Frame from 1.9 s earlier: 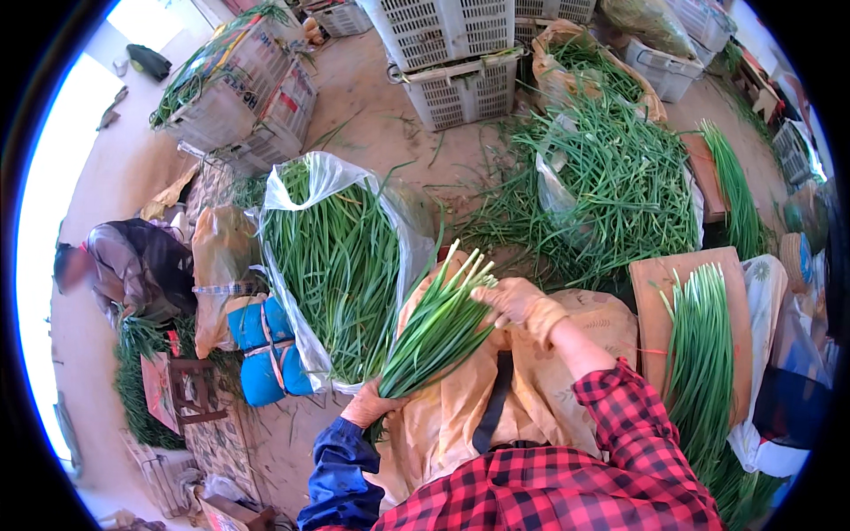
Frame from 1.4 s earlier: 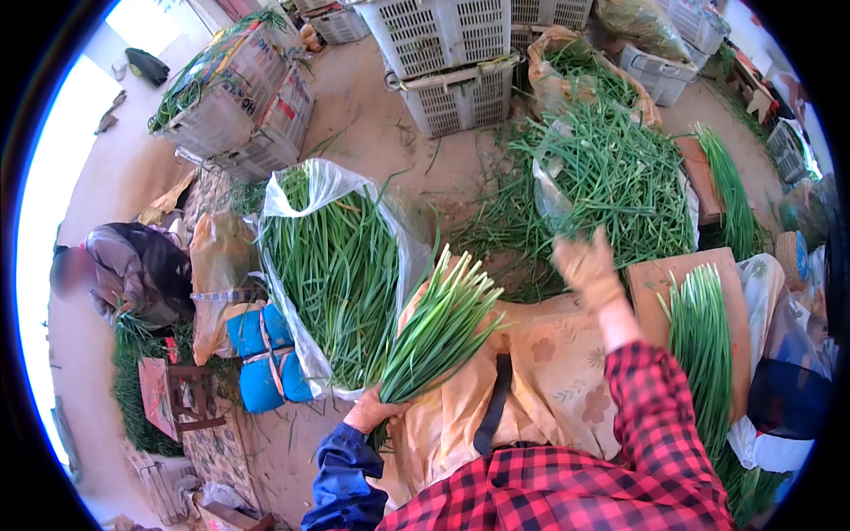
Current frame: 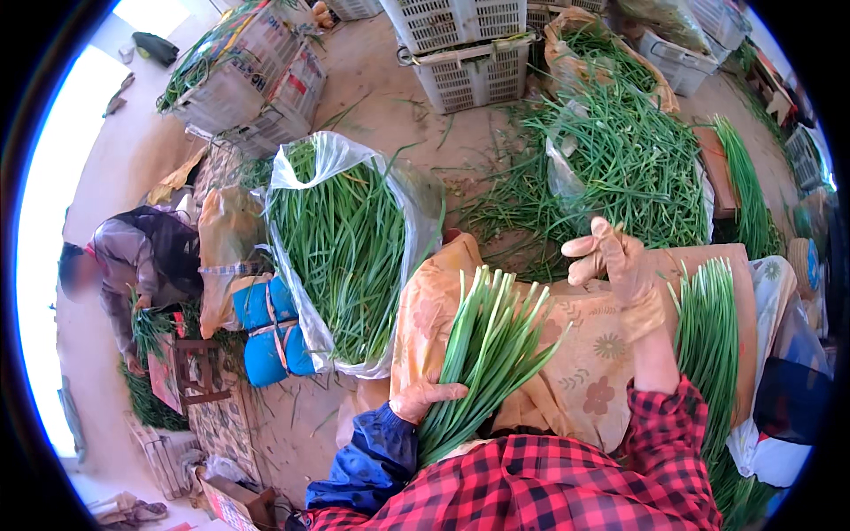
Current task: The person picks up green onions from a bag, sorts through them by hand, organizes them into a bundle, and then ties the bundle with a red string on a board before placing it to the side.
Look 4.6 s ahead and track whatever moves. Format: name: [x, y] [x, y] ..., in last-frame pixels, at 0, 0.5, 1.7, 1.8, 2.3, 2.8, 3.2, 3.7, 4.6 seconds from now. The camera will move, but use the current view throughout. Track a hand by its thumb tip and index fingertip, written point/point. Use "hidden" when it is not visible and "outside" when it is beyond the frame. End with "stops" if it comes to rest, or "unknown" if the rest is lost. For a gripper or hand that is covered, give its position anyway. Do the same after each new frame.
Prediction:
bundle of green onions: [485, 358] [495, 348] [473, 244] [457, 261] [482, 276] [483, 275] [466, 266] [435, 287] [489, 298]
left hand: [463, 393]/[478, 374] [490, 351]/[495, 342] [490, 336]/[486, 287] [477, 353]/[484, 328] [484, 390]/[495, 365] [484, 388]/[497, 365] [472, 372]/[477, 347] [443, 387]/[447, 362] [431, 391]/[441, 369]
right hand: [600, 230]/[580, 231] [507, 281]/[500, 220] [494, 385]/[479, 382] [512, 271]/[495, 242] [466, 285]/[465, 276] [464, 289]/[481, 293] [503, 299]/[499, 324] [531, 252]/[526, 232] [422, 395]/[371, 377]

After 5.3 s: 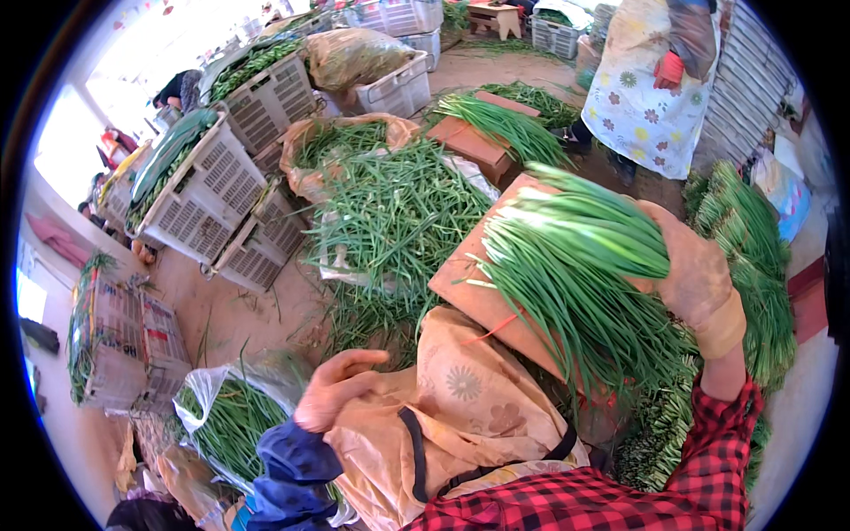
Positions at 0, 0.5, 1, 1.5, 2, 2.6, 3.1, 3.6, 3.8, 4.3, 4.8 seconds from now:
bundle of green onions: [598, 228] [576, 279] [579, 271] [565, 290] [572, 281] [577, 277] [575, 274] [575, 274] [575, 274] [580, 276] [585, 281]
red string: [497, 328] [497, 328] [497, 328] [497, 328] [594, 233] [548, 219] [546, 224] [547, 228] [554, 224] [562, 232] [563, 238]
left hand: [377, 380]/[384, 362] [509, 298]/[521, 319] [504, 294]/[540, 268] [526, 286]/[554, 246] [528, 288]/[551, 245] [528, 288]/[540, 245] [485, 356]/[513, 346] [496, 354]/[507, 345] [533, 286]/[537, 283] [546, 261]/[536, 275] [546, 261]/[538, 272]
right hand: [647, 265]/[636, 214] [548, 305]/[545, 262] [546, 308]/[549, 262] [537, 262]/[536, 266] [593, 246]/[610, 243] [545, 244]/[548, 251] [546, 238]/[551, 243] [543, 239]/[541, 232] [539, 242]/[536, 241] [556, 238]/[547, 239] [547, 256]/[537, 253]

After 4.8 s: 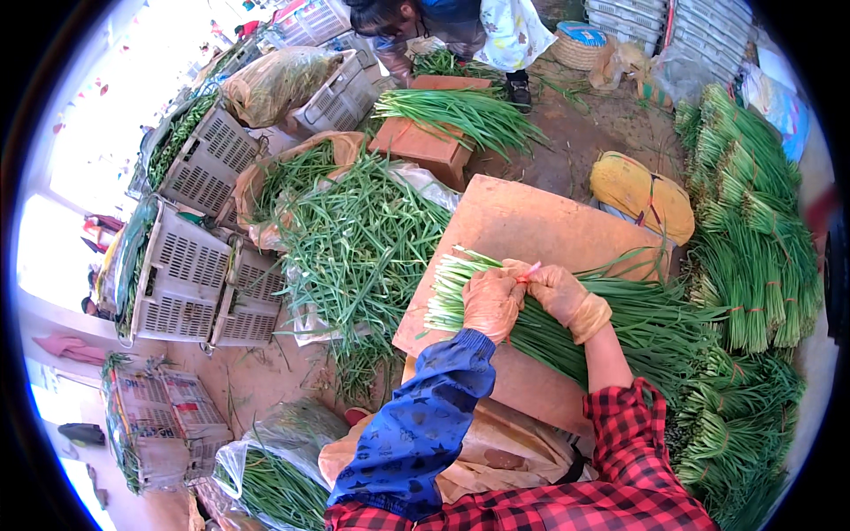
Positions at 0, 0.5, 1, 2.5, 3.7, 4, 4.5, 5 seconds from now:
bundle of green onions: [564, 319] [602, 323] [594, 321] [490, 157] [560, 271] [552, 274] [593, 278] [613, 305]
red string: [527, 275] [531, 289] [535, 305] hidden hidden [510, 312] [528, 329] [544, 344]
left hand: [521, 286]/[515, 298] [521, 305]/[513, 270] [497, 341]/[503, 331] [476, 256]/[472, 233] [521, 324]/[492, 293] [521, 307]/[490, 274] [523, 318]/[507, 266] [495, 302]/[481, 293]
right hand: [520, 282]/[509, 277] [517, 290]/[511, 288] [554, 319]/[514, 344] [537, 324]/[529, 306] [503, 307]/[501, 325] [531, 311]/[530, 331] [511, 368]/[511, 361] [527, 340]/[524, 328]

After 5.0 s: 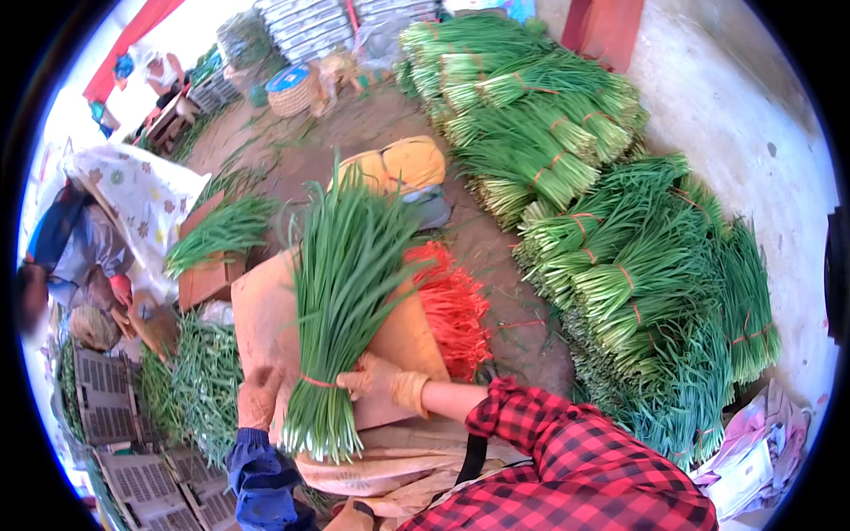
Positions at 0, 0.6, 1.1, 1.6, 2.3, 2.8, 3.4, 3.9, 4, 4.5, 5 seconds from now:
bundle of green onions: [335, 312] [351, 309] [335, 253] [519, 162] [602, 207] [608, 208] [596, 205] [596, 205] hidden hidden hidden
red string: [317, 381] hidden hidden [481, 230] [574, 225] [589, 226] [588, 221] hidden hidden hidden hidden
left hand: [284, 374]/[280, 373] [335, 392]/[313, 352] [318, 377]/[269, 328] [243, 366]/[195, 315] [198, 504]/[200, 493] [223, 485]/[218, 474] [254, 502]/[252, 491] [279, 516]/[272, 505] [288, 491]/[268, 478] [359, 415]/[321, 383] [351, 426]/[316, 400]
right hand: [332, 379]/[331, 370] [325, 384]/[329, 388] [291, 350]/[302, 287] [502, 194]/[456, 182] [595, 217]/[587, 233] [616, 217]/[603, 227] [507, 277]/[504, 264] [436, 261]/[438, 257] [449, 250]/[454, 250] [522, 202]/[522, 194] [399, 224]/[382, 217]

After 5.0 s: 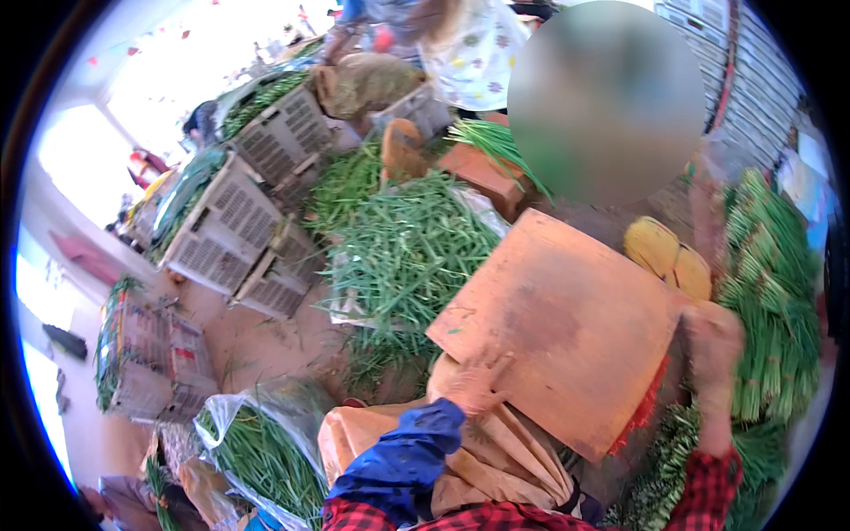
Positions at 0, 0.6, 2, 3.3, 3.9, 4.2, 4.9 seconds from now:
red string: hidden [530, 351] [543, 325] stops
left hand: [501, 394]/[503, 352] [373, 450]/[357, 422] [352, 513]/[326, 510] [325, 499]/[329, 493] [343, 494]/[341, 486] [343, 496]/[334, 487] [338, 501]/[340, 491]
right hand: [699, 332]/[696, 316] [587, 310]/[572, 292] [385, 495]/[391, 494] [328, 492]/[319, 496] [325, 480]/[325, 484] [332, 483]/[326, 489] [323, 496]/[328, 499]

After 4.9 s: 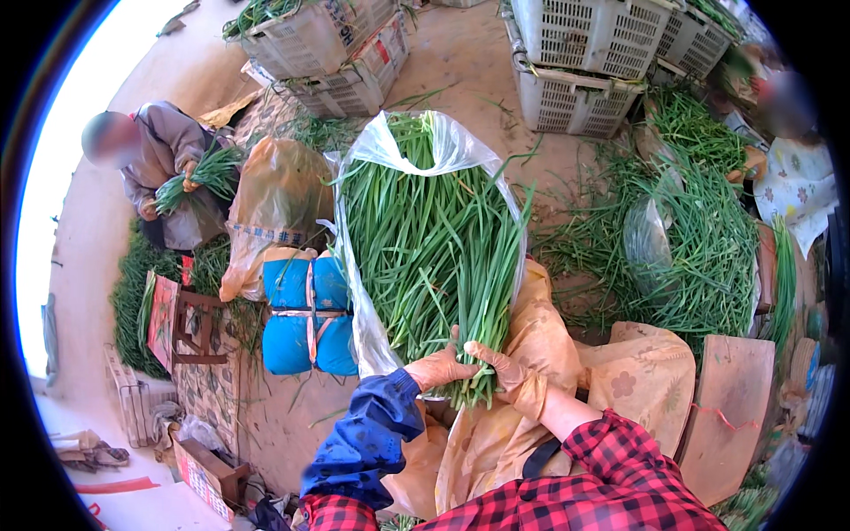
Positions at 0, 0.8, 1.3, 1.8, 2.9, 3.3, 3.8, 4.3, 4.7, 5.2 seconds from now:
bunch of green onions: [483, 325] [545, 485] [557, 368] [563, 330] [617, 274] [630, 280] [509, 348] [493, 353] [504, 355] [500, 354]
left hand: [483, 364]/[462, 336] [583, 462]/[614, 398] [559, 375]/[559, 353] [586, 320]/[543, 288] [584, 290]/[562, 254] [553, 371]/[559, 340] [425, 422]/[429, 413] [422, 427]/[428, 422] [428, 428]/[432, 422] [432, 428]/[434, 421]
right hand: [471, 342]/[460, 343] [588, 477]/[554, 480] [591, 383]/[561, 356] [583, 292]/[567, 291] [607, 285]/[590, 279] [640, 311]/[611, 284] [618, 293]/[600, 291] [711, 248]/[708, 255] [578, 338]/[590, 330] [602, 340]/[607, 295]

